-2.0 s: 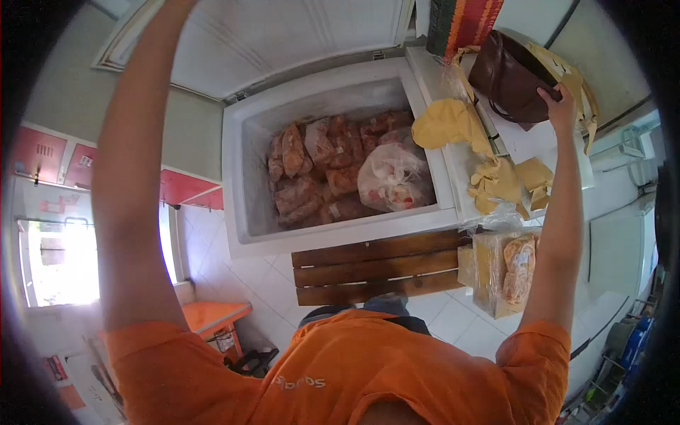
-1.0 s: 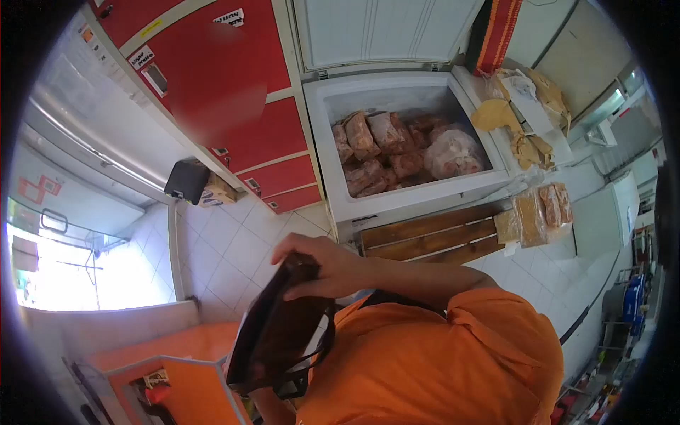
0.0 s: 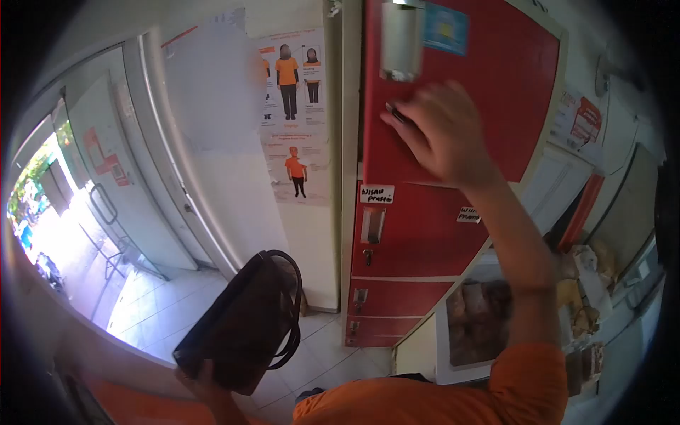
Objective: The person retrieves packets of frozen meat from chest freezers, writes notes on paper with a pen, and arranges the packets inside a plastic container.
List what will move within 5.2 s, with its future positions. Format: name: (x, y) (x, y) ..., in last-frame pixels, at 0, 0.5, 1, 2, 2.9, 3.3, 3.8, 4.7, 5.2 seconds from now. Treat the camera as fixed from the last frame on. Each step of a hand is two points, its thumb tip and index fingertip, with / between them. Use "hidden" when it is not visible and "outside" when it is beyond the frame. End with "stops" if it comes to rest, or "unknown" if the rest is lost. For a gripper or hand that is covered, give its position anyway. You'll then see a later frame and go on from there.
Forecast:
brown leather handbag: (242, 324) (407, 166) (483, 90) hidden hidden hidden hidden hidden hidden
red locker door: (467, 85) (608, 185) (603, 188) (396, 161) hidden hidden hidden hidden hidden
knotted white plastic bag of meat: (524, 326) (524, 326) (524, 326) (524, 326) (524, 326) (524, 326) (520, 327) (470, 336) (470, 336)
large white plastic bag of meat: (520, 303) (520, 303) (520, 303) (520, 303) (520, 303) (520, 303) (520, 303) (520, 315) (516, 319)
left hand: (206, 360)/(184, 347) (320, 117)/(318, 108) (494, 78)/(492, 64) (376, 145)/(347, 123) (442, 382)/(441, 376) (458, 299)/(455, 279) stops
right hand: (392, 122)/(406, 112) (624, 272)/(627, 258) (611, 294)/(631, 263) (391, 119)/(384, 101) (505, 414)/(504, 402) (536, 348)/(540, 342) (527, 331)/(529, 328) (525, 312)/(536, 306) (521, 308)/(522, 310)

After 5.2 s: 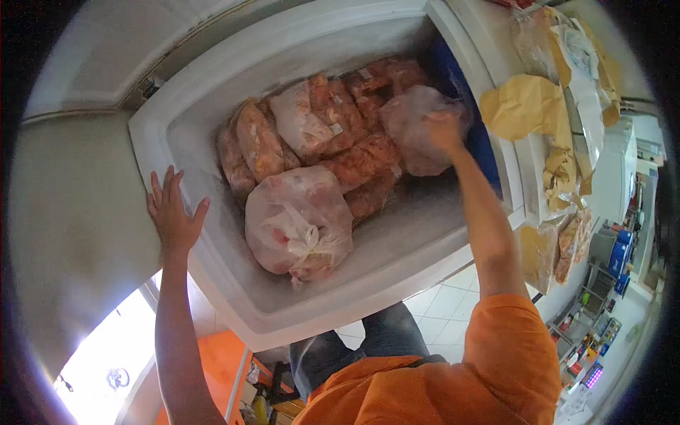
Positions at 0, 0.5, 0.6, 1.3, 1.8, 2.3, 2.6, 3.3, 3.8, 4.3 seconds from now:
large white plastic bag of meat: (422, 127) (255, 118) (246, 122) (243, 142) stops
blue freezer divider sheet: (473, 122) (473, 122) (473, 122) (435, 110) (407, 121) (406, 122) (404, 121) (402, 128) stops
right hand: (423, 119)/(426, 121) (231, 164)/(238, 158) (209, 172)/(216, 161) (410, 150)/(428, 137) (379, 131)/(399, 122) (372, 135)/(401, 118) (371, 134)/(394, 124) (365, 136)/(398, 121) (368, 134)/(389, 126) (369, 139)/(389, 132)

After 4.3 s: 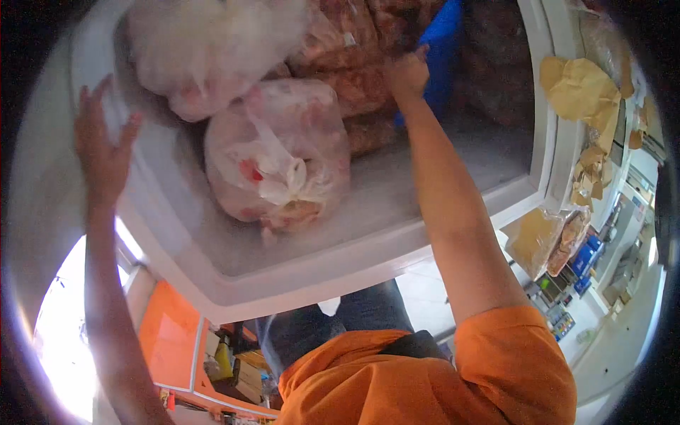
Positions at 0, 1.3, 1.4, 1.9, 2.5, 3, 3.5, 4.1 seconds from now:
knotted white plastic bag of meat: (277, 154) (335, 132) (363, 122) (374, 115) (295, 147) stops
large white plastic bag of meat: (212, 48) (212, 48) (212, 48) (212, 48) (201, 29) (238, 34) (247, 6) outside
blue freezer divider sheet: (438, 55) (503, 45) stops
left hand: (131, 110)/(107, 79) (140, 107)/(104, 77) (139, 111)/(102, 84) (136, 105)/(100, 80) (128, 106)/(92, 77) (131, 105)/(92, 81) stops
right hand: (382, 61)/(407, 59) (422, 153)/(434, 153) (435, 140)/(452, 139) (400, 159)/(425, 162) (188, 66)/(185, 14) (260, 107)/(260, 88) outside unknown

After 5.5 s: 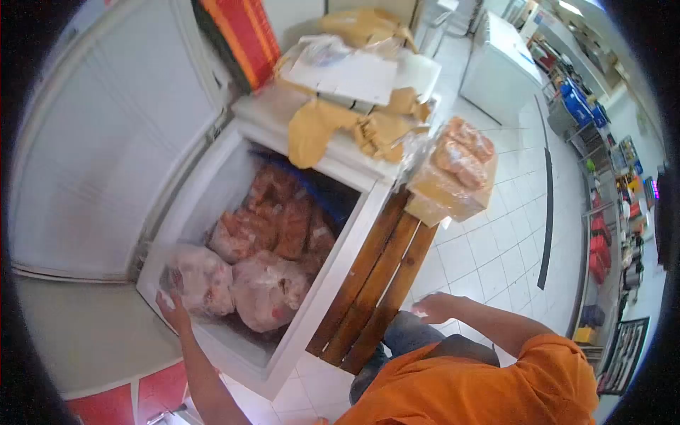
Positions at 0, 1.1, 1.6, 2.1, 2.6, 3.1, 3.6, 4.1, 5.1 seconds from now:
white chest freezer lid: (112, 149) (158, 141) (302, 231) (431, 173) hidden hidden hidden hidden hidden
clear packet of frozen meat: (459, 163) (459, 163) (459, 163) (455, 158) (481, 131) (525, 82) (543, 84) (555, 78) (539, 63)
clear packet of orange frozen meat: (471, 138) (471, 138) (474, 137) (453, 136) (505, 122) (563, 142) (570, 130) (568, 115) (566, 97)
left hand: (173, 291)/(159, 290) (58, 210)/(38, 209) (370, 310)/(334, 314) (476, 155)/(450, 151) (492, 111)/(472, 115) (528, 75)/(526, 79) (546, 78)/(544, 83) (557, 75)/(556, 79) (536, 73)/(533, 75)
right hand: (420, 320)/(414, 311) (467, 252)/(463, 248) (500, 158)/(502, 139) (484, 144)/(481, 120) (528, 121)/(513, 113) (571, 137)/(561, 136) (577, 127)/(568, 126) (576, 124)/(572, 124) (567, 96)/(564, 97)

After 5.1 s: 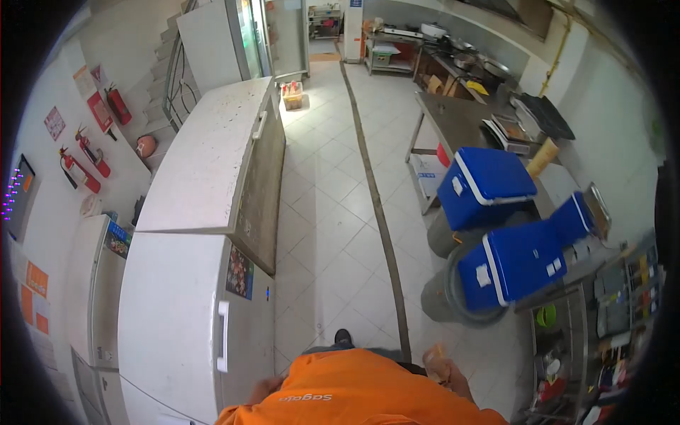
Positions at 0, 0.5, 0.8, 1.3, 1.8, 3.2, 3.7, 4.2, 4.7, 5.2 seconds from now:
clear packet of frozen meat: (277, 331) (299, 216) (298, 169) (299, 122) (298, 97) (310, 80) stops
clear packet of orange frozen meat: (437, 364) (427, 218) (415, 158) (382, 98) (344, 65) (295, 86) stops
left hand: (284, 377)/(285, 368) (304, 207)/(301, 207) (311, 194)/(306, 199) (303, 115)/(299, 118) (300, 91)/(297, 97) (306, 76)/(305, 81) stops
right hand: (444, 359)/(431, 363) (427, 221)/(419, 231) (416, 152)/(412, 162) (383, 94)/(382, 101) (345, 63)/(345, 69) (298, 87)/(295, 88) (286, 83)/(281, 82) (284, 90)/(285, 91) stops

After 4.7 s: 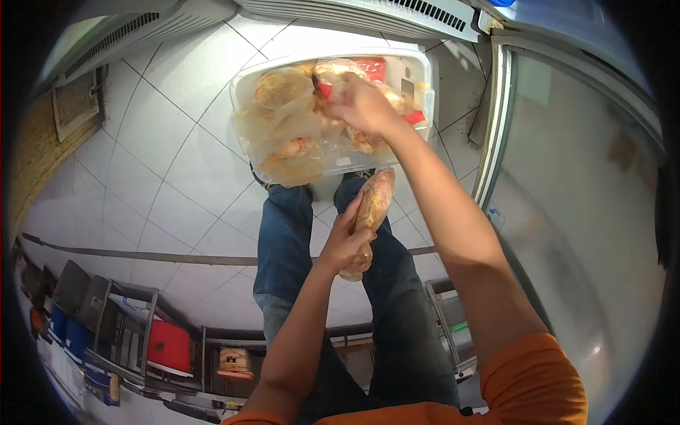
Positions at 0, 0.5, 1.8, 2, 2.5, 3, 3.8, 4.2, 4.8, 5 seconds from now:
clear packet of frozen meat: (369, 216) (372, 213) (398, 124) (392, 117) (384, 145) (384, 145) (384, 145) (384, 145) hidden hidden
meat packet with red label: (402, 107) (372, 101) (309, 113) (309, 111) (348, 104) (376, 109) (396, 157) (403, 114) (386, 108) (388, 110)
left hand: (373, 235)/(364, 193) (376, 227)/(368, 188) (386, 92)/(402, 85) (384, 90)/(398, 84) (373, 110)/(386, 104) (348, 110)/(358, 99) (380, 160)/(388, 147) (381, 121)/(395, 104) (278, 266)/(275, 235) (252, 357)/(244, 336)
right hand: (328, 111)/(343, 87) (380, 100)/(372, 97) (322, 125)/(319, 99) (322, 127)/(319, 101) (344, 132)/(340, 95) (385, 100)/(380, 94) (366, 145)/(360, 116) (359, 178)/(355, 148) (366, 139)/(370, 127) (373, 153)/(374, 133)

